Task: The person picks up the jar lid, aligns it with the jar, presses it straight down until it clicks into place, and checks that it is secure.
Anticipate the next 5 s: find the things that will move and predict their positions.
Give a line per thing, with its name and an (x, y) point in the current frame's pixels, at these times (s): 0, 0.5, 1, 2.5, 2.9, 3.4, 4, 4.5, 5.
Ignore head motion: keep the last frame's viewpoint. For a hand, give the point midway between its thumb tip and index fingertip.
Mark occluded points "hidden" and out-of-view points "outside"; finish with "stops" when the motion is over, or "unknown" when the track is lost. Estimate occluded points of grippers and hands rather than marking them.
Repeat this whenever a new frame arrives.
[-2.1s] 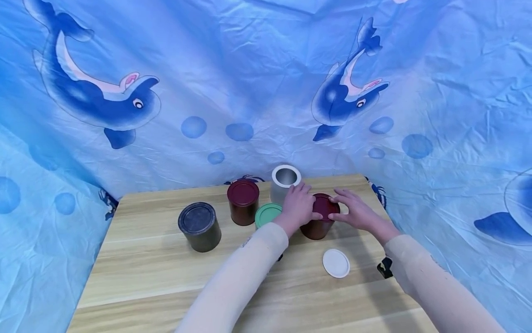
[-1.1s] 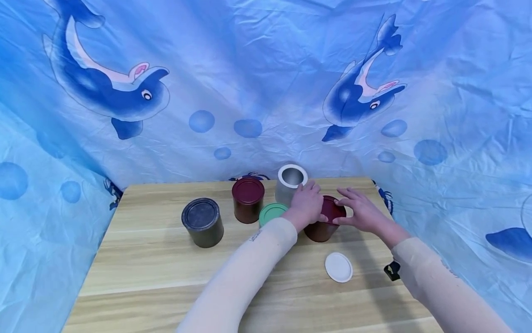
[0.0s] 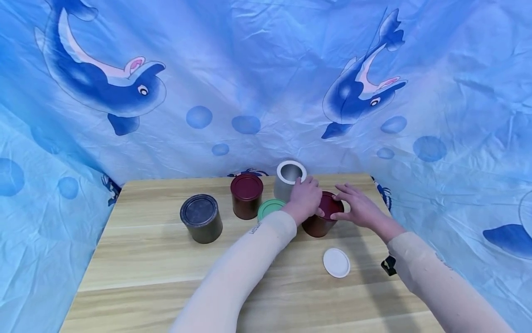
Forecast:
left hand: (317, 207) (317, 207) (317, 208) (322, 226) (325, 246) (326, 264) (321, 270) stops
right hand: (330, 210) (333, 212) (333, 213) (345, 223) (347, 234) (349, 245) (350, 263) (348, 269) (345, 270)

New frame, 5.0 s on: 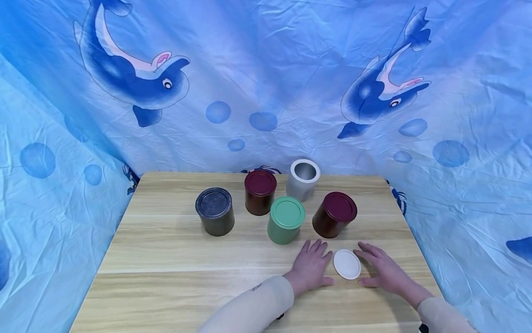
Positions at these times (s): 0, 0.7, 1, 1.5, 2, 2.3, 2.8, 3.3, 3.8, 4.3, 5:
white round jar lid: (347, 265) (343, 267) (342, 267) (340, 269) (339, 269) (340, 267) (347, 266) (355, 260) (346, 234) (334, 212) (323, 191)
left hand: (330, 271) (328, 272) (328, 273) (327, 274) (326, 272) (327, 270) (333, 268) (340, 261) (331, 235) (320, 213) (309, 192)
right hand: (354, 270) (349, 271) (348, 272) (345, 275) (343, 274) (345, 273) (352, 272) (360, 265) (352, 238) (340, 218) (328, 194)

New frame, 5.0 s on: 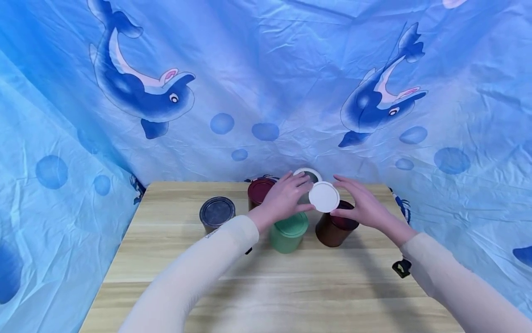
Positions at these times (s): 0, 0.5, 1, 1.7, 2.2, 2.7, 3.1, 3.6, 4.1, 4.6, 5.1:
white round jar lid: (324, 197) (314, 187) (310, 184) (308, 179) stops
left hand: (311, 198) (301, 189) (297, 186) (298, 180) stops
right hand: (329, 201) (319, 190) (313, 187) (312, 182) stops

